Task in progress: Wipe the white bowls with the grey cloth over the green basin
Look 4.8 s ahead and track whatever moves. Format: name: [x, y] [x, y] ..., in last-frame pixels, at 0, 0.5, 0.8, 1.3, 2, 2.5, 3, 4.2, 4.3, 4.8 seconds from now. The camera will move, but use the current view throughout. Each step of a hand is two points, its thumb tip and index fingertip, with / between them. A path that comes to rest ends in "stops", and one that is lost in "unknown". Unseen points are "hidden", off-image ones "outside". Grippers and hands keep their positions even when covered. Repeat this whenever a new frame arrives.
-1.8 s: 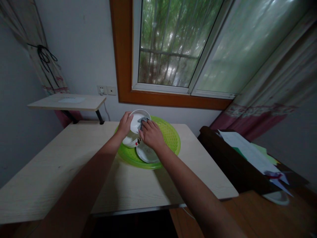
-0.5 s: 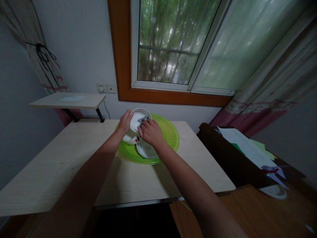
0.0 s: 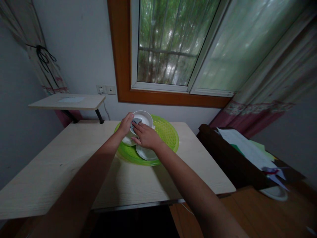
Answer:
grey cloth: [136, 124] [142, 126] [137, 127] [134, 129] [138, 121] [145, 129] [153, 123] [152, 120] [150, 120] [147, 120]
left hand: [134, 115]/[135, 118] [135, 115]/[137, 117] [133, 114]/[136, 117] [135, 116]/[137, 118] [135, 116]/[137, 118] [132, 114]/[134, 115] [133, 116]/[135, 114] [134, 123]/[137, 116] [134, 123]/[137, 116] [131, 122]/[134, 114]
right hand: [132, 139]/[132, 127] [137, 135]/[141, 129] [137, 135]/[136, 132] [136, 138]/[134, 133] [136, 132]/[136, 122] [144, 124]/[146, 128] [147, 124]/[149, 119] [152, 124]/[149, 114] [149, 126]/[146, 114] [144, 125]/[144, 115]

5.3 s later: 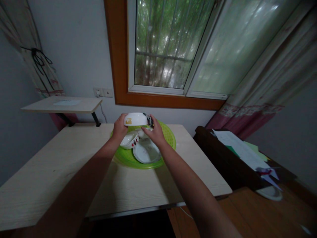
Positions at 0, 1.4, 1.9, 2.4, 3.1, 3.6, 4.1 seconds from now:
white floral bowl: [136, 120] [135, 120] [138, 122] [142, 123] [134, 121] [133, 118] hidden
grey cloth: [150, 121] [145, 123] [150, 124] [154, 122] [141, 125] [140, 124] [137, 118]
left hand: [128, 123]/[129, 117] [127, 124]/[129, 116] [130, 125]/[132, 117] [135, 128]/[136, 118] [129, 124]/[131, 118] [126, 123]/[127, 117] unknown
right hand: [142, 128]/[149, 115] [145, 126]/[144, 117] [146, 129]/[146, 120] [152, 128]/[149, 122] [139, 133]/[139, 117] [138, 131]/[139, 116] [133, 137]/[130, 122]

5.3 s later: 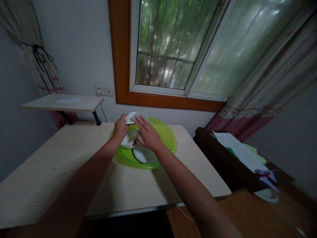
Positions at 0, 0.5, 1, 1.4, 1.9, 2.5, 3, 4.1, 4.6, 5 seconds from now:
white floral bowl: [133, 118] [137, 122] [139, 124] [142, 124] [141, 123] [135, 119] [140, 123] [141, 123] [136, 121] [141, 123]
grey cloth: [138, 118] [144, 135] [146, 139] [147, 139] [147, 138] [137, 120] [145, 135] [147, 135] [141, 121] [148, 138]
left hand: [127, 122]/[130, 117] [131, 124]/[133, 117] [134, 126]/[135, 119] [136, 128]/[137, 120] [133, 127]/[135, 121] [128, 123]/[132, 119] [132, 126]/[134, 119] [132, 127]/[135, 121] [130, 124]/[133, 119] [134, 126]/[133, 118]
right hand: [139, 134]/[135, 120] [144, 130]/[144, 116] [149, 130]/[146, 119] [153, 130]/[149, 119] [152, 127]/[148, 118] [142, 131]/[136, 119] [150, 129]/[148, 117] [152, 127]/[147, 117] [146, 128]/[139, 118] [151, 129]/[148, 117]

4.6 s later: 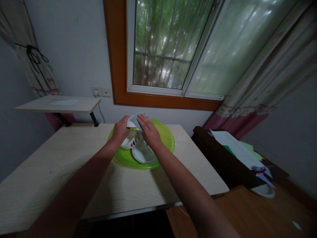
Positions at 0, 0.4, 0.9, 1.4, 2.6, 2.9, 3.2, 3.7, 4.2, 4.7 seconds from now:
white floral bowl: [134, 122] [138, 124] [140, 124] [142, 125] [133, 121] [135, 122] [133, 122] [135, 122] [140, 124] [144, 124]
grey cloth: [138, 122] [146, 138] [147, 137] [147, 138] [141, 127] [143, 131] [137, 124] [145, 132] [145, 136] [147, 137]
left hand: [128, 125]/[131, 120] [132, 126]/[131, 119] [134, 128]/[135, 120] [134, 129]/[132, 121] [126, 124]/[128, 117] [126, 124]/[129, 117] [126, 125]/[129, 117] [128, 125]/[130, 117] [133, 128]/[135, 120] [133, 129]/[136, 121]
right hand: [144, 128]/[136, 118] [149, 129]/[146, 117] [150, 127]/[148, 118] [150, 125]/[149, 117] [140, 128]/[139, 116] [142, 127]/[144, 116] [136, 133]/[135, 118] [144, 129]/[144, 115] [149, 128]/[147, 119] [154, 126]/[151, 119]

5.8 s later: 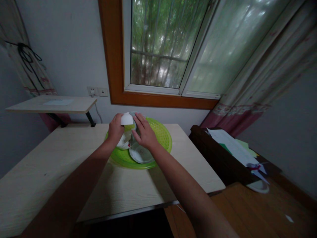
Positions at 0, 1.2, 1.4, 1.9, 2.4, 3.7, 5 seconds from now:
white floral bowl: [128, 119] [127, 118] [128, 118] [134, 122] [139, 122] [133, 123] hidden
grey cloth: [134, 128] [132, 126] [132, 134] [139, 135] [143, 134] [138, 127] [133, 132]
left hand: [122, 123]/[125, 117] [122, 122]/[123, 117] [123, 122]/[122, 117] [128, 126]/[127, 119] [129, 126]/[131, 117] [126, 125]/[129, 119] unknown
right hand: [133, 131]/[133, 117] [133, 132]/[130, 119] [138, 127]/[138, 114] [144, 129]/[141, 118] [149, 126]/[147, 119] [141, 129]/[138, 119] [141, 128]/[137, 116]

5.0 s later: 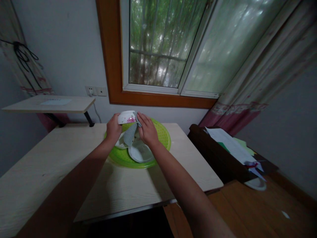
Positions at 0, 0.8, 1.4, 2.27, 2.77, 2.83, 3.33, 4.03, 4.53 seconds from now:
white floral bowl: hidden [130, 120] [134, 124] [137, 124] [131, 122] [131, 122] [128, 120] [132, 124] [135, 123]
grey cloth: [132, 132] [133, 133] [141, 138] [142, 138] [139, 133] [138, 133] [134, 132] [141, 140] [144, 139]
right hand: [140, 127]/[136, 115] [140, 127]/[136, 115] [142, 129]/[141, 119] [147, 128]/[144, 119] [137, 128]/[137, 116] [135, 130]/[135, 117] [134, 129]/[132, 118] [139, 132]/[139, 119] [145, 129]/[142, 120]

